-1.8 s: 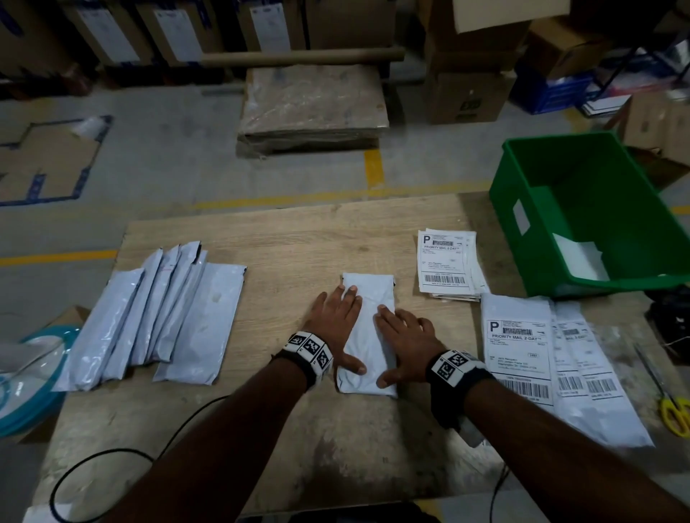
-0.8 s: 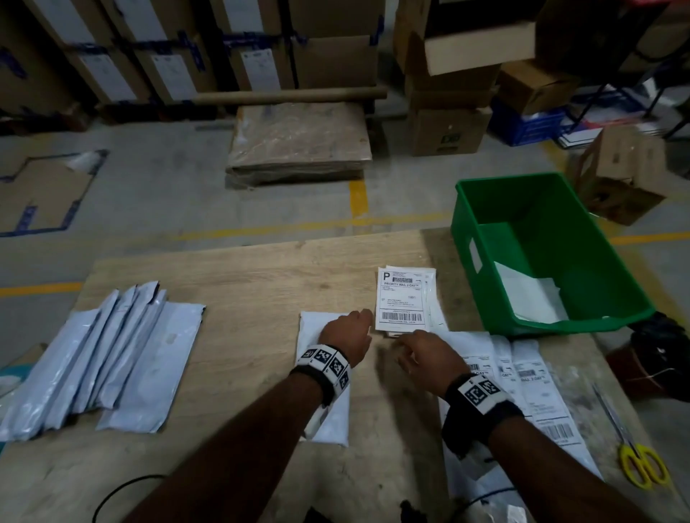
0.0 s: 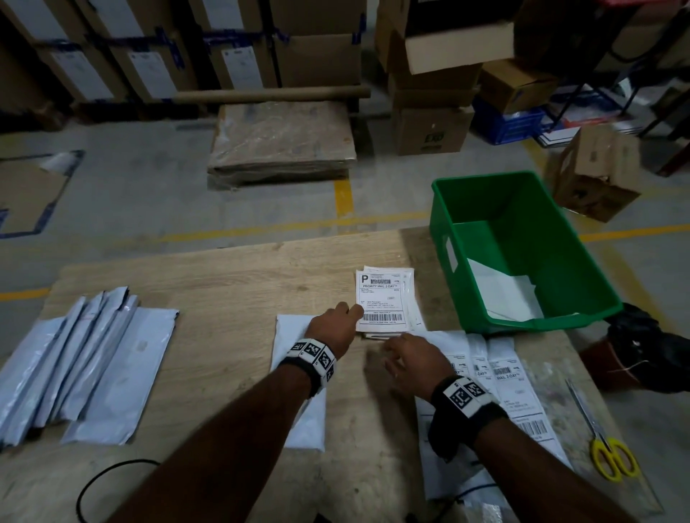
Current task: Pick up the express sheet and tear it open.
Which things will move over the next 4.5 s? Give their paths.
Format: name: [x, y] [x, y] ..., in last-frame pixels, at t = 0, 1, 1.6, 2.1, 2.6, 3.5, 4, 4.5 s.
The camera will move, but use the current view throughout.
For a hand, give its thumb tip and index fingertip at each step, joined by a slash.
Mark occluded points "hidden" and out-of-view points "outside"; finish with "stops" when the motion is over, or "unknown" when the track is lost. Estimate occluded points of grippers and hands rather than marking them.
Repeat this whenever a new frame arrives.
printed shipping label: [382, 301] [373, 299] [292, 325] [310, 322] [276, 397] [261, 315] [265, 308] [269, 329]
left hand: [352, 325]/[357, 313] [337, 304]/[341, 302] [251, 316]/[248, 284] [247, 319]/[239, 327] [257, 343]/[264, 341] [220, 312]/[244, 318] [231, 298]/[233, 310] [229, 295]/[230, 312]
right hand: [385, 360]/[384, 350] [380, 334]/[386, 294] [305, 368]/[305, 332] [334, 382]/[348, 324] [271, 378]/[267, 348] [248, 347]/[238, 322] [254, 331]/[246, 304] [249, 333]/[245, 320]

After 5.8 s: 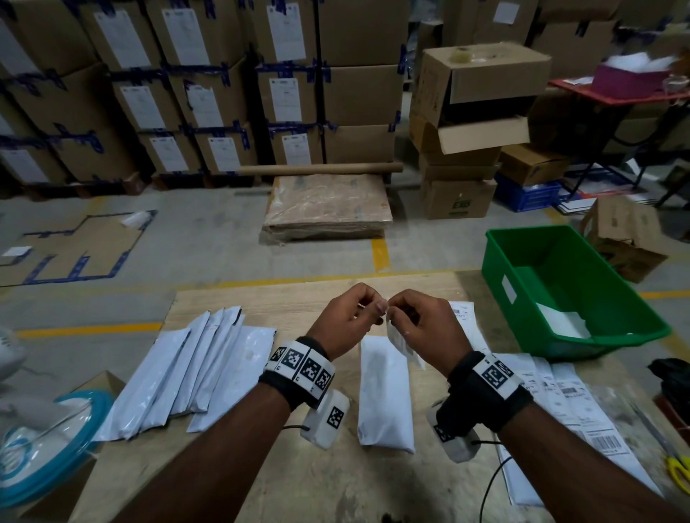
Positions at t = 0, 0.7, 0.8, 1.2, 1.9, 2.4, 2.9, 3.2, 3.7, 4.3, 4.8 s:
printed shipping label: [399, 334] [406, 334] [404, 333] [412, 328] [411, 312] [402, 312] [411, 334] [427, 344] [468, 372] [489, 375] [512, 386]
blank white label backing paper: hidden [386, 316] [390, 318] [398, 311] [384, 308] [365, 299] [361, 305] [372, 307] [397, 317] [451, 295] [554, 280]
left hand: [383, 301]/[381, 307] [373, 307]/[367, 313] [378, 309]/[373, 311] [388, 303]/[389, 306] [372, 298]/[364, 302] [337, 292]/[331, 297] [328, 289]/[325, 293] [334, 286]/[332, 290] [359, 291]/[356, 295] [427, 270]/[424, 274] [539, 257]/[531, 256]
right hand: [391, 309]/[388, 312] [415, 314]/[417, 314] [415, 315]/[413, 308] [414, 311]/[408, 310] [416, 313]/[420, 313] [423, 322]/[430, 330] [438, 352]/[446, 363] [459, 365]/[466, 376] [512, 395]/[518, 402] [532, 380]/[533, 381] [553, 381]/[553, 382]

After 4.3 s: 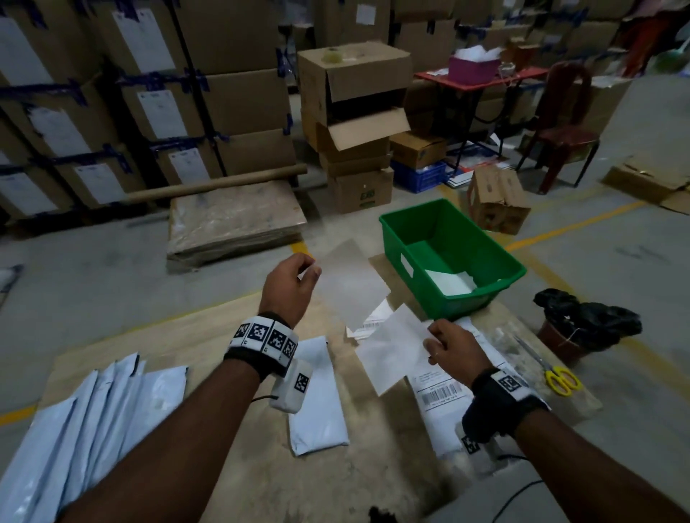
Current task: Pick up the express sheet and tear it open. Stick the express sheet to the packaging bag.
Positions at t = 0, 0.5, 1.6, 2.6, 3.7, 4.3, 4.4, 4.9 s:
printed shipping label: [395, 348] [416, 352] [369, 308] [322, 344] [303, 368] [312, 378] stops
blank white label backing paper: [350, 284] [436, 249] [452, 278] stops
left hand: [316, 266]/[315, 271] [416, 232]/[410, 232] [375, 343]/[361, 319] [304, 328]/[308, 327] [277, 367]/[275, 376] [289, 382]/[283, 394] stops
right hand: [429, 342]/[429, 342] [447, 337]/[447, 338] [391, 315]/[384, 285] [363, 334]/[375, 316] [330, 367]/[333, 372] [336, 378]/[338, 380] [334, 377]/[338, 379] [330, 376]/[334, 380]

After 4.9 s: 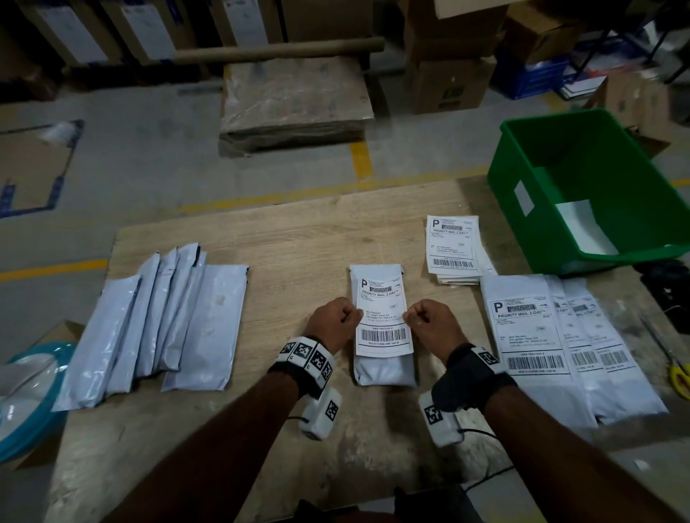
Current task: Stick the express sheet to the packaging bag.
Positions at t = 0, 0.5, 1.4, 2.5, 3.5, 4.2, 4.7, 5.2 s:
printed shipping label: [382, 316] [383, 314] [390, 323] [398, 317] stops
left hand: [360, 310]/[351, 320] [359, 310]/[351, 319] [358, 321]/[362, 327] [369, 312]/[367, 318] [370, 306]/[362, 312] [368, 307]/[359, 314] [370, 309]/[360, 314] [373, 316]/[362, 313]
right hand: [404, 315]/[410, 321] [406, 313]/[412, 318] [412, 322]/[407, 322] [422, 319]/[424, 324] [419, 321]/[428, 336] [415, 325]/[425, 338] [415, 327]/[420, 339] [411, 328]/[423, 332]

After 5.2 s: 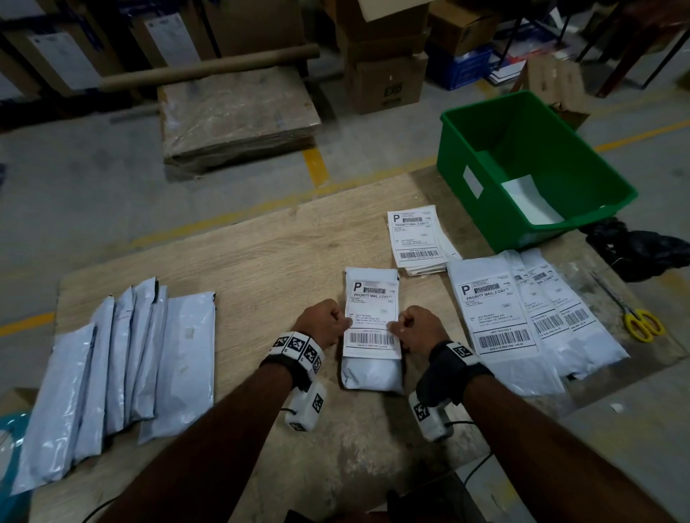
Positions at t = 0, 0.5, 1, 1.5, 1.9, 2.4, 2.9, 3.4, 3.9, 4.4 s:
white plastic mailer bag: [372, 330] [372, 326] [373, 325] [373, 324] [374, 328] [374, 330] [375, 325] [376, 324] [376, 328] [408, 347]
printed shipping label: [372, 318] [372, 316] [372, 314] [371, 315] [372, 316] [372, 316] [375, 312] [374, 315] [375, 316] [402, 329]
left hand: [351, 320]/[340, 319] [358, 317]/[358, 289] [364, 330]/[353, 276] [357, 352]/[349, 283] [343, 329]/[341, 317] [348, 333]/[351, 316] [354, 320]/[356, 289] [355, 316]/[354, 286] [350, 334]/[343, 336] [380, 368]/[388, 352]
right hand: [390, 324]/[402, 326] [391, 315]/[391, 296] [382, 309]/[388, 274] [395, 346]/[395, 290] [405, 345]/[391, 335] [404, 359]/[387, 335] [386, 343]/[381, 321] [393, 322]/[395, 300] [390, 352]/[397, 340] [432, 374]/[422, 349]

